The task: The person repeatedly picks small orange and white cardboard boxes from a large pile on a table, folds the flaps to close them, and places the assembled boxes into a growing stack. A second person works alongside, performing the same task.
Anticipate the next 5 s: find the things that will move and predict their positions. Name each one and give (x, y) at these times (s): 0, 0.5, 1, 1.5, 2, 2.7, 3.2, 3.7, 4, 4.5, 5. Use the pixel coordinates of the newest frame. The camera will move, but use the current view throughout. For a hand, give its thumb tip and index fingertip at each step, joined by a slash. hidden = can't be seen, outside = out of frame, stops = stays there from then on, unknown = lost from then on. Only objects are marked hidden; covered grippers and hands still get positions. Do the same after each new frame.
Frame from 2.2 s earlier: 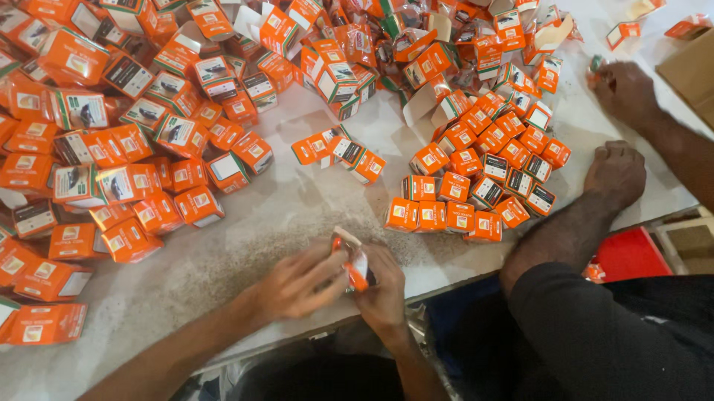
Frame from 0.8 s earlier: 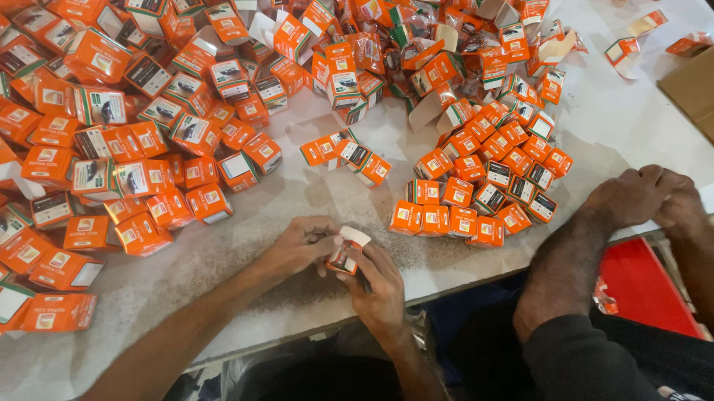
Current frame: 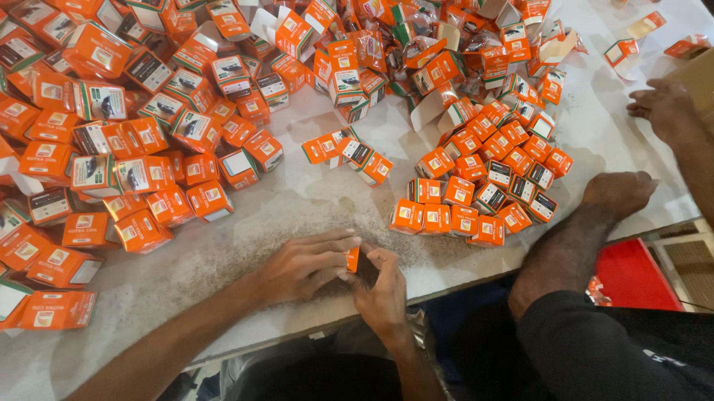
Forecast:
small orange and white box: (354, 260) (270, 181) (226, 147) stops
small orange and white box: (369, 163) (369, 163) (379, 173) (346, 246) (350, 251) (356, 254) (352, 252) (346, 251) stops
orange and clear plastic packet: hidden hidden hidden (400, 22) (394, 51) (351, 254) (344, 251) (338, 245) (340, 249) hidden hidden
left hand: (342, 276)/(349, 257) (272, 203)/(279, 189) (376, 192)/(372, 162) (386, 57)/(399, 23) (385, 76)/(383, 53) (354, 279)/(353, 251) (354, 256)/(338, 232) (341, 260)/(346, 245) (339, 246)/(347, 244) (339, 279)/(352, 254) (337, 270)/(341, 262)
right hand: (342, 272)/(372, 255) (337, 273)/(377, 233) (350, 263)/(393, 236) (344, 265)/(367, 231) (341, 270)/(363, 240) (354, 277)/(360, 244) (342, 276)/(359, 242) (342, 275)/(351, 245) (342, 272)/(353, 246) (344, 272)/(370, 252) (340, 272)/(372, 256)

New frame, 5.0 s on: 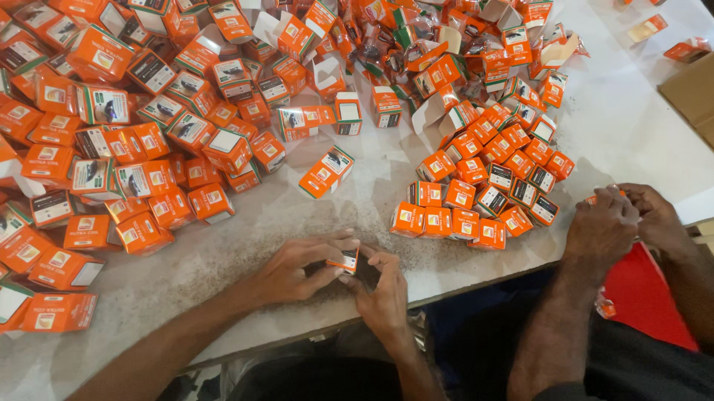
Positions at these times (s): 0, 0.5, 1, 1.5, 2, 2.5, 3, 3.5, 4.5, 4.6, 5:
small orange and white box: (345, 258) (349, 269) (174, 76) (200, 70) stops
small orange and white box: (327, 172) (327, 172) (327, 172) (357, 244) (358, 230) (360, 243) (347, 259) (338, 255) (336, 260) (336, 261) (330, 268)
orange and clear plastic packet: hidden hidden hidden hidden (394, 35) (349, 109) (354, 268) (351, 262) (352, 253) (352, 255) hidden
left hand: (338, 274)/(342, 266) (327, 284)/(347, 270) (336, 204)/(324, 159) (376, 174)/(355, 173) (391, 86)/(405, 35) (360, 134)/(350, 98) (337, 293)/(342, 282) (350, 282)/(354, 249) (350, 254)/(340, 234) (349, 255)/(340, 235) (336, 242)/(345, 243)
right hand: (341, 275)/(372, 259) (344, 276)/(352, 264) (331, 277)/(367, 234) (350, 271)/(370, 237) (351, 266)/(369, 234) (350, 270)/(373, 237) (359, 274)/(355, 250) (346, 276)/(363, 235) (342, 269)/(374, 245) (346, 270)/(367, 246) (350, 266)/(352, 241)

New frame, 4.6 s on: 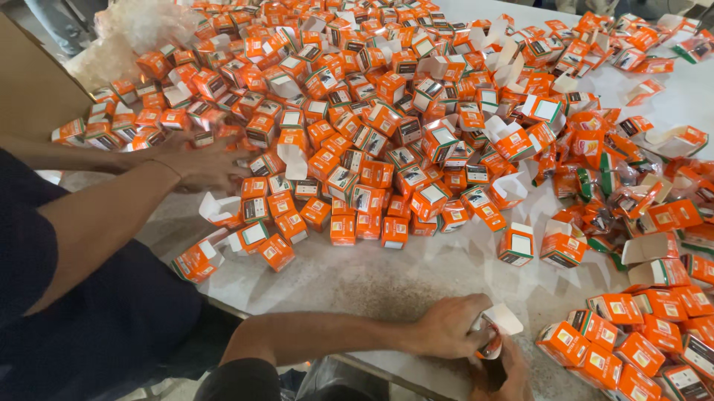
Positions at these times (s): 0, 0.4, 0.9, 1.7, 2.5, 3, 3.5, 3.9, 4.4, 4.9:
small orange and white box: (494, 332) (484, 335) (489, 346) (488, 344) hidden hidden hidden hidden hidden hidden
small orange and white box: (508, 192) (508, 192) (508, 192) (508, 192) (513, 190) (486, 344) (486, 346) (500, 354) (494, 348) (489, 337)
orange and clear plastic packet: hidden hidden hidden hidden hidden hidden (619, 184) (538, 331) (500, 348) (492, 340)
left hand: (490, 338)/(487, 314) (483, 318)/(486, 325) (473, 354)/(495, 341) (462, 359)/(486, 352) (531, 190)/(528, 169) (599, 252)/(597, 245) (584, 212)/(610, 198) (516, 333)/(526, 327) (484, 365)/(504, 340) (490, 340)/(498, 308)
right hand: (472, 352)/(508, 341) (476, 350)/(493, 328) (480, 352)/(496, 338) (472, 356)/(505, 345) (470, 350)/(532, 336) (486, 356)/(524, 340) (483, 355)/(523, 341) (481, 356)/(508, 342) (481, 362)/(514, 344) (474, 358)/(507, 342)

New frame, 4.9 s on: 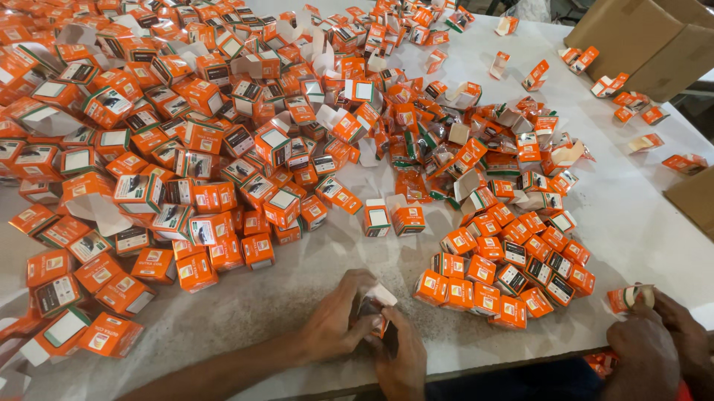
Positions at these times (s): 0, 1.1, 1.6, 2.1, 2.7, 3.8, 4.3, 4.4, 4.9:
small orange and white box: (377, 311) (377, 319) (378, 318) (319, 213) (284, 165) stops
small orange and white box: (376, 217) (376, 217) (376, 217) (376, 217) (404, 264) (381, 310) (383, 315) (385, 317) (383, 310)
orange and clear plastic packet: (411, 183) (411, 183) (411, 183) (411, 183) (411, 183) (404, 174) (375, 322) (378, 330) (381, 316)
left hand: (372, 319)/(371, 286) (371, 334)/(382, 314) (363, 335)/(366, 327) (315, 244)/(325, 228) (394, 292)/(420, 268) (396, 188)/(395, 174) (356, 334)/(371, 319) (360, 334)/(373, 318) (379, 322)/(381, 309)
right hand: (370, 337)/(389, 311) (374, 334)/(388, 319) (373, 337)/(392, 319) (362, 335)/(399, 303) (380, 331)/(423, 296) (381, 339)/(386, 311) (367, 343)/(386, 320) (371, 344)/(392, 320) (369, 342)/(394, 309)

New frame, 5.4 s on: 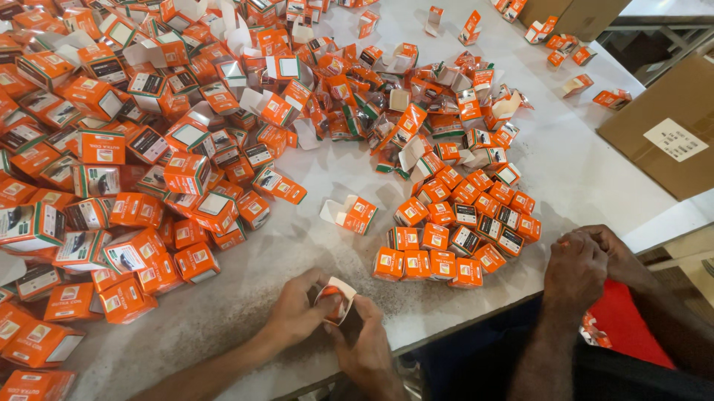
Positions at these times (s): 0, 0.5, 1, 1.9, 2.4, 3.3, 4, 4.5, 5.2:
small orange and white box: (335, 302) (331, 301) (339, 307) (338, 311) (250, 207) (185, 197) stops
small orange and white box: (356, 215) (356, 215) (356, 215) (356, 215) (356, 215) (358, 293) (344, 297) (340, 313) (332, 293)
orange and clear plastic packet: hidden hidden hidden hidden hidden hidden (353, 187) (338, 325) (330, 300)
left hand: (335, 298)/(335, 290) (316, 298)/(336, 290) (329, 304)/(341, 287) (315, 332)/(332, 323) (247, 232)/(252, 215) (345, 268)/(364, 237) (346, 195)/(348, 161) (318, 338)/(334, 320) (332, 322)/(334, 302)
right hand: (329, 325)/(362, 295) (330, 323)/(337, 293) (333, 326)/(337, 309) (335, 327)/(354, 301) (324, 329)/(356, 287) (347, 312)/(364, 283) (341, 317)/(359, 282) (334, 329)/(349, 303) (334, 326)/(353, 301)

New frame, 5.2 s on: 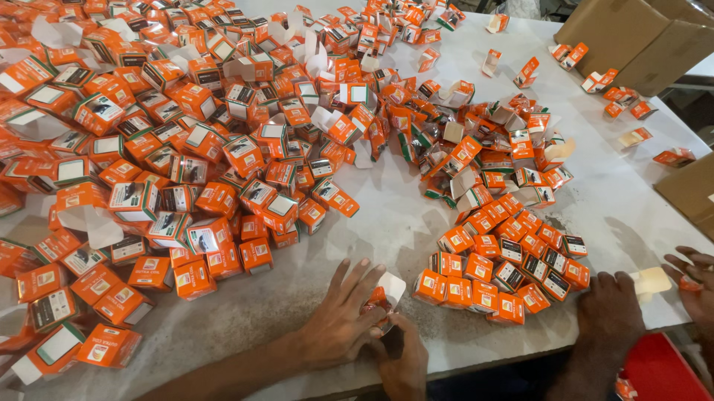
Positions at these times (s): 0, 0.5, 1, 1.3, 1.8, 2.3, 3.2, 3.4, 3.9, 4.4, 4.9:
small orange and white box: (383, 303) (379, 313) (375, 314) (379, 315) (384, 322) (380, 326) hidden hidden hidden hidden hidden
small orange and white box: (336, 198) (336, 198) (336, 198) (336, 198) (336, 198) (336, 198) (383, 324) (377, 318) (380, 318) (378, 315) (386, 311)
orange and clear plastic packet: hidden hidden hidden hidden hidden hidden hidden hidden (390, 182) (360, 269) (381, 327)
left hand: (376, 332)/(381, 312) (375, 317)/(375, 297) (360, 312)/(371, 311) (374, 316)/(380, 304) (373, 336)/(380, 326) (348, 341)/(366, 332) (402, 306)/(397, 297) (403, 168)/(400, 139) (401, 207)/(411, 194) (353, 276)/(361, 257) (373, 329)/(383, 312)
right hand: (370, 339)/(393, 316) (367, 337)/(400, 314) (369, 335)/(383, 312) (368, 336)/(383, 321) (370, 336)/(396, 320) (369, 337)/(396, 309) (377, 327)/(395, 299) (371, 335)/(399, 303) (376, 329)/(401, 299) (369, 334)/(405, 309) (377, 334)/(398, 310)

